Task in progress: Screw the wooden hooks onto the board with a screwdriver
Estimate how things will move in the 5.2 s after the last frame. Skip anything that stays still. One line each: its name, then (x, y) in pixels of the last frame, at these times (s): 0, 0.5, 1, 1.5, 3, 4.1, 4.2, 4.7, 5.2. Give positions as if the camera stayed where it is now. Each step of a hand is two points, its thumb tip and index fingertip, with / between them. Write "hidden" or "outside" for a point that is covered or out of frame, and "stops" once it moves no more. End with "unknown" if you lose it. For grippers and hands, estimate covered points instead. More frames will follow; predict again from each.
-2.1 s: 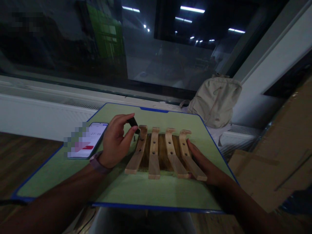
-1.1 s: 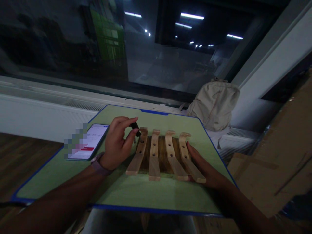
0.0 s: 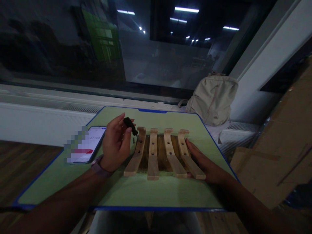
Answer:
left hand: (131, 130)/(126, 115) (131, 129)/(127, 114) (133, 130)/(131, 117) (131, 131)/(130, 116) (132, 131)/(132, 120) (136, 132)/(134, 120) (133, 131)/(132, 118) stops

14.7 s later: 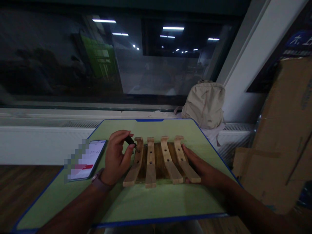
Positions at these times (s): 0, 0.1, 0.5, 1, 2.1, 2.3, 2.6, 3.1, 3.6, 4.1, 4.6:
left hand: (131, 144)/(129, 133) (131, 143)/(127, 133) (130, 142)/(129, 133) (131, 143)/(126, 135) (127, 141)/(127, 132) (128, 142)/(128, 133) (125, 140)/(128, 131) (128, 142)/(128, 130) stops

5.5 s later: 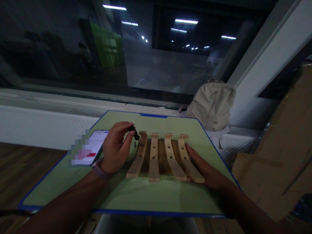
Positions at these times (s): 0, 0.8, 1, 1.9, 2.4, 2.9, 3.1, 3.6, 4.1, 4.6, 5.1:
left hand: (134, 132)/(132, 124) (138, 135)/(138, 127) (135, 135)/(134, 122) (138, 136)/(137, 126) (139, 139)/(136, 129) (138, 136)/(137, 126) (136, 133)/(134, 124) (138, 135)/(135, 126) (137, 135)/(134, 126) (136, 135)/(135, 125) (133, 133)/(134, 122)

